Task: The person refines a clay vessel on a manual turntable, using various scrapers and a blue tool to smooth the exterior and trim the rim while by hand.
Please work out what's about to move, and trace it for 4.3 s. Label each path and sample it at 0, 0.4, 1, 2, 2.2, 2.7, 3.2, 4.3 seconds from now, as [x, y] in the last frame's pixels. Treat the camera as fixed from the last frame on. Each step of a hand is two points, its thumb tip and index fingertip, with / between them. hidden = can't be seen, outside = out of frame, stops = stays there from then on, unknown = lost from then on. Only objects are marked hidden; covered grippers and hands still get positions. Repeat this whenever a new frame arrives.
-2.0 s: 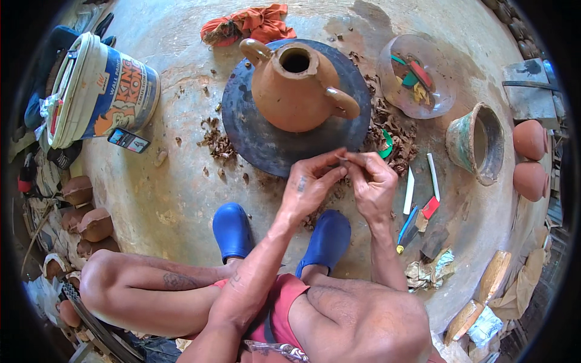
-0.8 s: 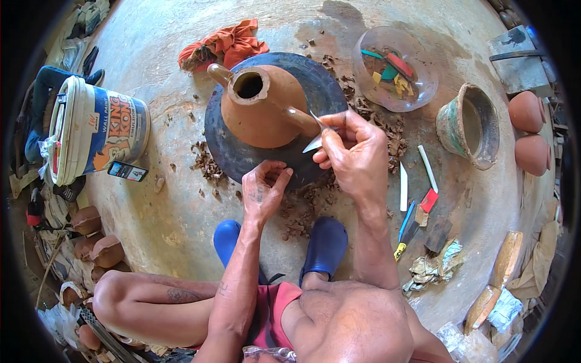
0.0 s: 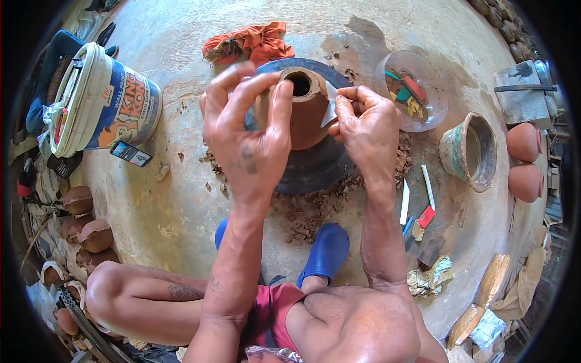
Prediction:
translucent white triangular scraper: [330, 105] [326, 101] [352, 100] [328, 93] [347, 104] [328, 93] [317, 96] [323, 96]
left hand: [286, 90]/[279, 80] [318, 85]/[301, 81] [331, 85]/[303, 87] [317, 86]/[300, 84] [336, 108]/[325, 93] [308, 85]/[292, 81] [315, 85]/[303, 83] [318, 86]/[304, 79]
right hand: [339, 96]/[337, 96] [333, 87]/[326, 91] [362, 91]/[354, 90] [336, 82]/[326, 81] [362, 96]/[353, 89] [333, 96]/[335, 99] [326, 89]/[314, 91] [328, 78]/[323, 84]

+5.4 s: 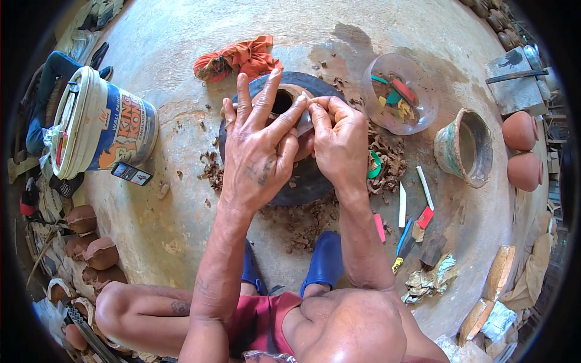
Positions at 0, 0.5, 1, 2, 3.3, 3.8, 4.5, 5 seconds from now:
translucent white triangular scraper: [305, 119] [324, 149] [332, 142] [335, 109] [333, 144] [390, 185] [407, 183] [407, 183]
thin blue modeling tool: [404, 236] [404, 236] [404, 236] [404, 236] [404, 236] [402, 234] [401, 233] [418, 229]
left hand: [291, 130]/[304, 103] [309, 145]/[310, 130] [289, 178]/[284, 171] [310, 193]/[304, 174] [308, 192]/[305, 184] [336, 210]/[341, 203] [322, 226]/[319, 214] [219, 214]/[217, 197]
right hand: [312, 104]/[308, 111] [338, 134]/[328, 129] [336, 135]/[335, 132] [341, 101]/[335, 102] [338, 141]/[338, 136] [395, 182]/[395, 183] [406, 234]/[409, 230] [413, 235]/[416, 229]

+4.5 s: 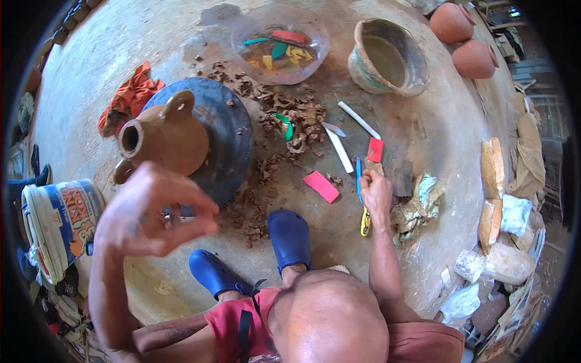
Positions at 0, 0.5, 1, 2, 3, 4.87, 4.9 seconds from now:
two-handled clay vessel: [167, 142] [167, 142] [185, 126] [165, 137] [160, 139] stops
dark round turntable: [194, 145] [194, 145] [195, 147] [184, 159] [176, 161] stops
thin blue modeling tool: [360, 179] [376, 167] [184, 204] [158, 192] [154, 192] stops
left hand: [213, 228]/[213, 215] [168, 243]/[164, 227] [184, 192]/[176, 190] [170, 194]/[144, 185] [156, 188]/[141, 176] [137, 195]/[136, 182] [141, 194]/[139, 183]
right hand: [368, 177]/[370, 172] [374, 175]/[375, 168] [222, 215]/[204, 203] [182, 188]/[174, 171] [173, 186]/[174, 179] [176, 183]/[175, 173] [180, 182]/[179, 172]

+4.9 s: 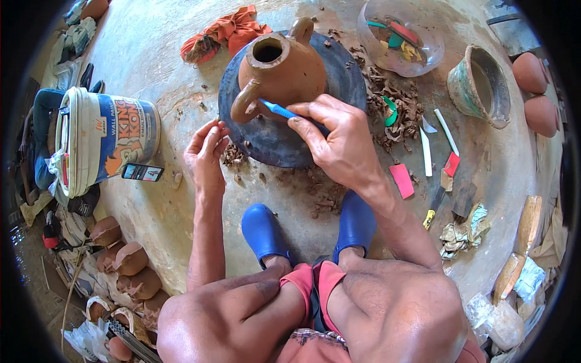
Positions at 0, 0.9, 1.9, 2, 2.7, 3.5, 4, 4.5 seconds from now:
thin blue modeling tool: [281, 111] [275, 146] [274, 116] [279, 116] [263, 120] [260, 119] [262, 117] [252, 117]
left hand: [218, 129]/[217, 118] [284, 181]/[269, 166] [259, 150]/[235, 135] [259, 151]/[234, 135] [244, 129]/[231, 112] [237, 127]/[228, 111] [236, 127]/[226, 111] [231, 125]/[222, 109]
right hand: [294, 122]/[293, 112] [293, 156]/[290, 148] [292, 135]/[281, 118] [294, 135]/[281, 116] [279, 131]/[280, 126] [274, 128]/[273, 136] [271, 124]/[271, 126] [274, 134]/[277, 129]

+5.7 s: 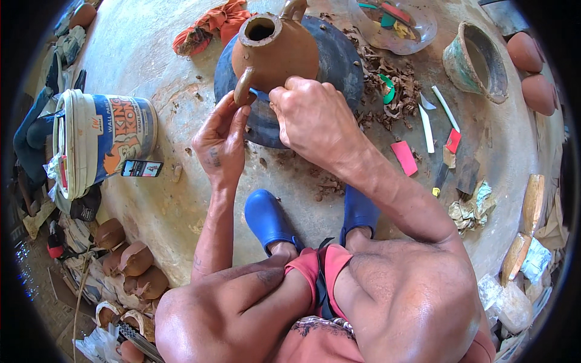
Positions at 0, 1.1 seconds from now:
thin blue modeling tool: [261, 94] [289, 127]
left hand: [244, 110]/[233, 92] [243, 116]/[227, 112]
right hand: [281, 109]/[285, 102] [304, 131]/[300, 127]

